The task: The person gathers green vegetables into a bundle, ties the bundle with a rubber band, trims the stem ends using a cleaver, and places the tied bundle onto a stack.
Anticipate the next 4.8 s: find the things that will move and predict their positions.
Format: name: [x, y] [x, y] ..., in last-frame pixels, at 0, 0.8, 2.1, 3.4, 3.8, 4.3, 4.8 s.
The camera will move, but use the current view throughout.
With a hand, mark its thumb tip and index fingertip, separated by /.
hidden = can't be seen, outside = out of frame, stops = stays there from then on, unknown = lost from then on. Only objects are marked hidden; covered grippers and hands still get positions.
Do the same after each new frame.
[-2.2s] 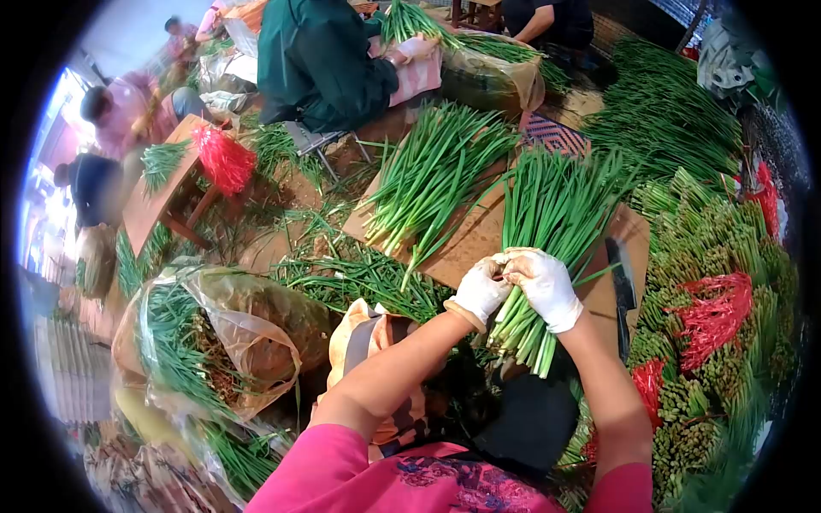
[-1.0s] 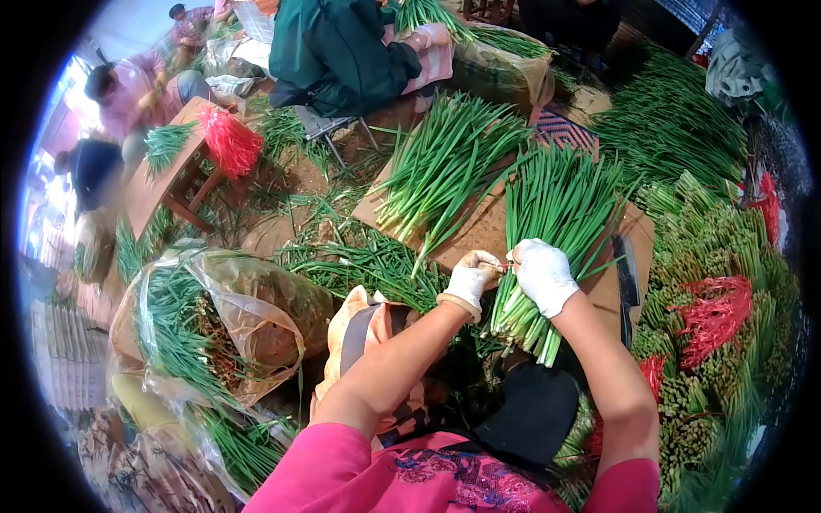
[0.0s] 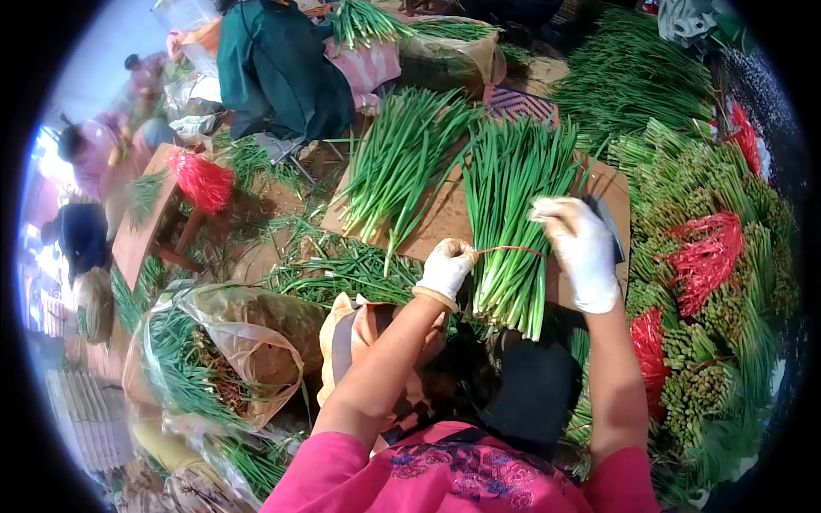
bundle of green garlic shoots: [516, 212] [528, 217] [549, 203] [585, 132] [575, 136] [534, 162] [516, 176]
red tie band: [505, 249] [521, 254] hidden hidden hidden [523, 223] [513, 210]
left hand: [473, 253]/[470, 251] [490, 252]/[486, 241] [527, 229]/[525, 223] [547, 213]/[543, 147] [543, 203]/[543, 195] [513, 154]/[503, 153] [515, 234]/[479, 199]
right hand: [545, 220]/[542, 219] [548, 280]/[541, 295] [520, 238]/[517, 236] [597, 207]/[598, 186] [593, 209]/[587, 200] [565, 214]/[564, 212] [545, 221]/[544, 226]

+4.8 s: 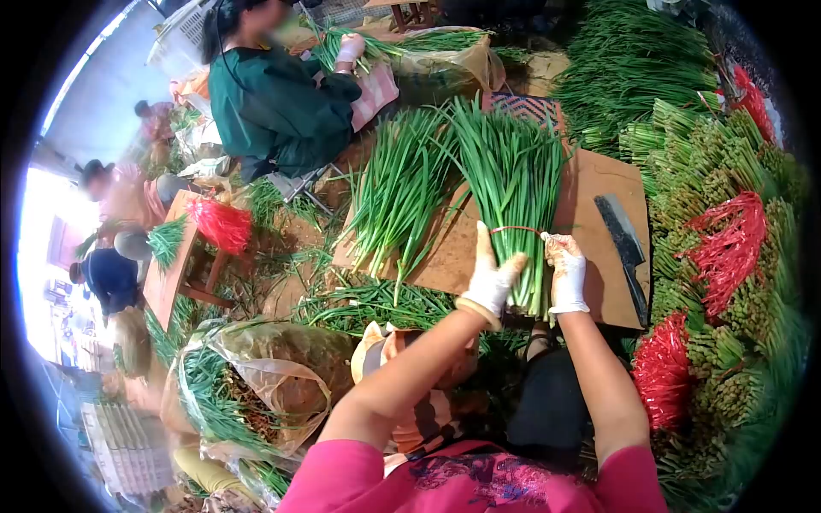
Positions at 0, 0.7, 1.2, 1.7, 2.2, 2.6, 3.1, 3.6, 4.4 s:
bundle of green garlic shoots: [513, 192] [507, 195] [535, 192] [532, 205] [542, 206] [545, 200] [545, 199] [544, 202] [553, 191]
red tie band: [514, 228] [531, 230] [514, 225] [497, 220] [497, 224] hidden hidden hidden [514, 213]
left hand: [517, 254]/[478, 222] [542, 304]/[535, 258] [500, 268]/[464, 193] [466, 278]/[418, 242] [485, 282]/[431, 228] [507, 286]/[489, 206] [511, 287]/[493, 216] [512, 262]/[479, 188] [480, 256]/[484, 193]
right hand: [549, 236]/[549, 241] [537, 229]/[535, 229] [506, 205]/[506, 206] [513, 213]/[518, 214] [513, 223]/[512, 228] [509, 220]/[508, 227] [506, 215]/[506, 220] [513, 202]/[512, 207] [539, 210]/[528, 210]

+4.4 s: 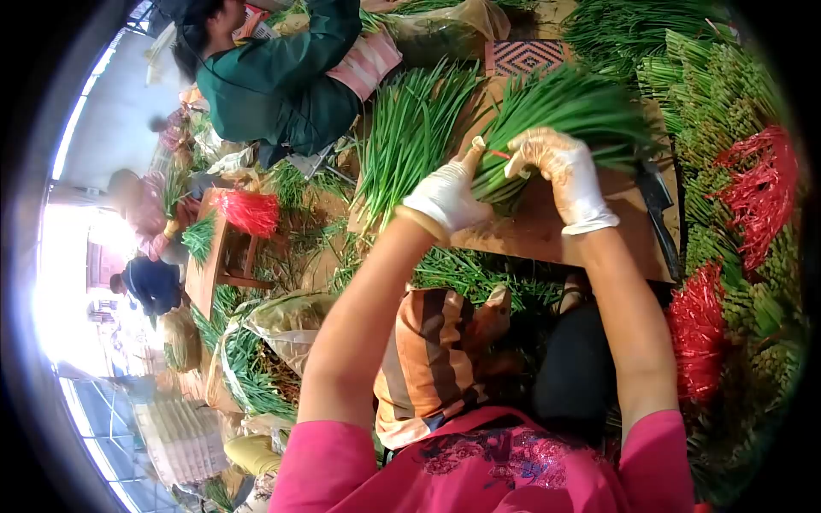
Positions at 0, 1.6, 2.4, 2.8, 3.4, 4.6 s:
bundle of green garlic shoots: [545, 126] [561, 151] [558, 144] [555, 142] [548, 142] [544, 152]
red tie band: [499, 154] [521, 174] stops
left hand: [480, 206]/[476, 139] [267, 215]/[261, 227] [488, 204]/[489, 198] [461, 219]/[448, 212] [470, 194]/[465, 181] [400, 301]/[404, 296]
right hand: [526, 146]/[515, 149] [507, 123]/[505, 134] [503, 125]/[500, 133] [505, 127]/[502, 135] [503, 135]/[500, 140] [502, 133]/[502, 147]

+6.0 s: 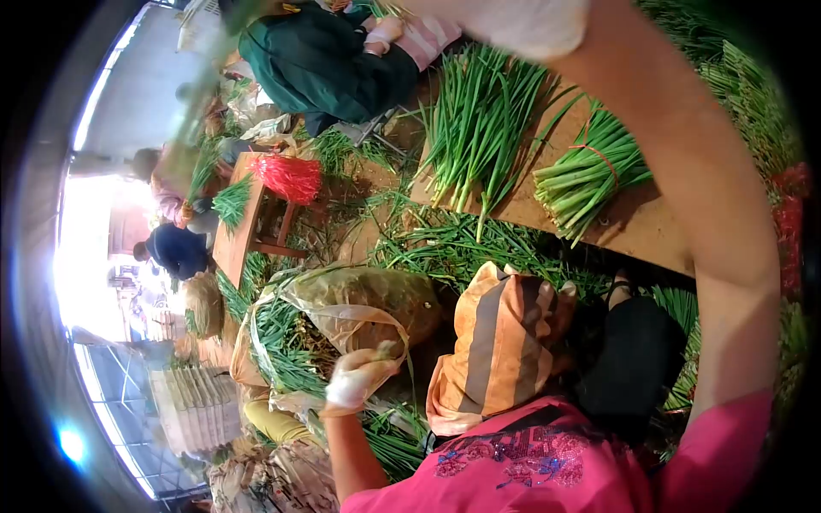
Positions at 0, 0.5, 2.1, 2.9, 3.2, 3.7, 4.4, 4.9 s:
bundle of green garlic shoots: [613, 151] [613, 151] [706, 186] [667, 133] [670, 142] [657, 146] [681, 158] [705, 164]
red tie band: [599, 155] hidden [665, 191] [637, 175] [628, 170] [615, 165] [627, 190] [637, 210]
left hand: [397, 366]/[400, 349] [560, 236]/[553, 239] [469, 369]/[461, 367] [591, 210]/[561, 147] [599, 216]/[576, 133] [595, 202]/[559, 147] [593, 227]/[583, 156] [618, 221]/[614, 148]
right hand: [356, 20]/[343, 20] [588, 141]/[575, 116] [651, 192]/[638, 191] [581, 131]/[576, 126] [644, 126]/[633, 126] [624, 195]/[617, 189] [629, 185]/[620, 177] [650, 166]/[648, 190]

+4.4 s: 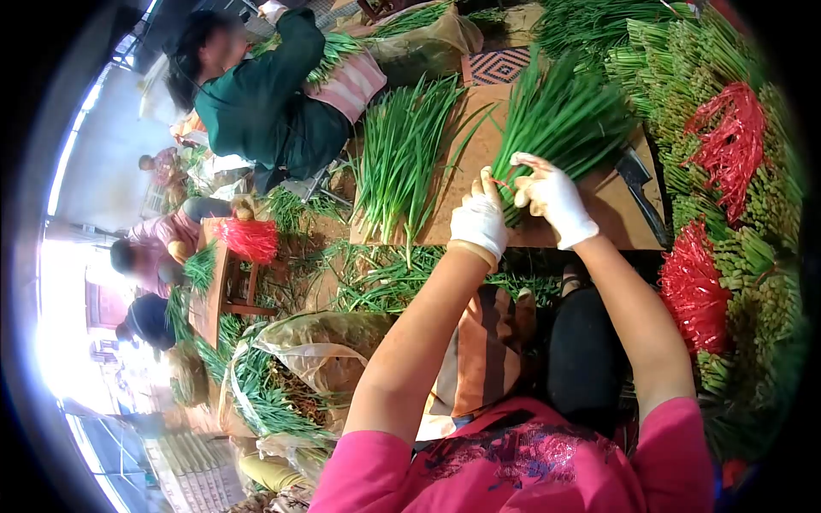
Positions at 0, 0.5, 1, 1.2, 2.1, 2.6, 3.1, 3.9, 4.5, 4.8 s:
bundle of green garlic shoots: [541, 139] [555, 138] [555, 157] [551, 149] [524, 143] [520, 146] [518, 147] [543, 146] [502, 195] [507, 193]
red tie band: [503, 183] [512, 197] [521, 210] [525, 211] [510, 171] [510, 181] [501, 180] [533, 208] [569, 185] [587, 174]
left hand: [505, 228]/[481, 169] [525, 216]/[507, 153] [532, 220]/[497, 158] [530, 221]/[498, 157] [510, 192]/[497, 173] [512, 195]/[499, 170] [505, 194]/[482, 170] [541, 211]/[531, 182] [288, 264]/[294, 245] [288, 247]/[286, 236]
right hand: [520, 180]/[512, 176] [539, 158]/[540, 179] [548, 209]/[544, 220] [645, 148]/[640, 145] [620, 188]/[622, 183] [593, 104]/[584, 94] [612, 113]/[611, 107] [575, 142]/[556, 138] [545, 220]/[525, 150] [578, 158]/[563, 115]

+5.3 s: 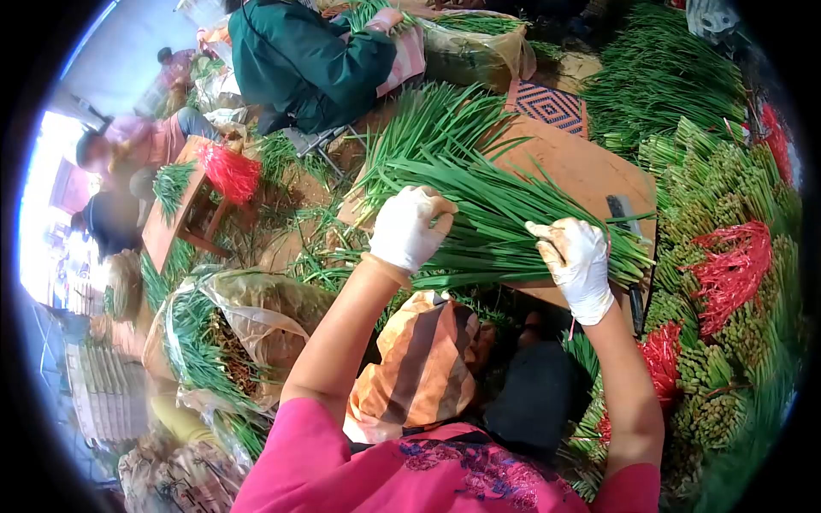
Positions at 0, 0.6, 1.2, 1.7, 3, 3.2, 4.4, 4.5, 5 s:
bundle of green garlic shoots: [513, 228] [513, 228] [513, 228] [513, 228] [497, 229] [495, 230] [461, 226] [453, 225] [438, 221]
left hand: [448, 215]/[450, 210] [450, 262]/[449, 256] [438, 242]/[440, 226] [424, 218]/[421, 209] [454, 302]/[467, 269] [456, 302]/[468, 268] [456, 305]/[464, 268] [456, 305]/[464, 268] [450, 311]/[455, 288]
right hand: [541, 245]/[535, 225] [510, 222]/[512, 228] [535, 206]/[536, 211] [476, 222]/[473, 213] [537, 198]/[550, 182] [517, 206]/[521, 158] [470, 233]/[476, 233] [472, 229]/[479, 232] [385, 287]/[393, 289]

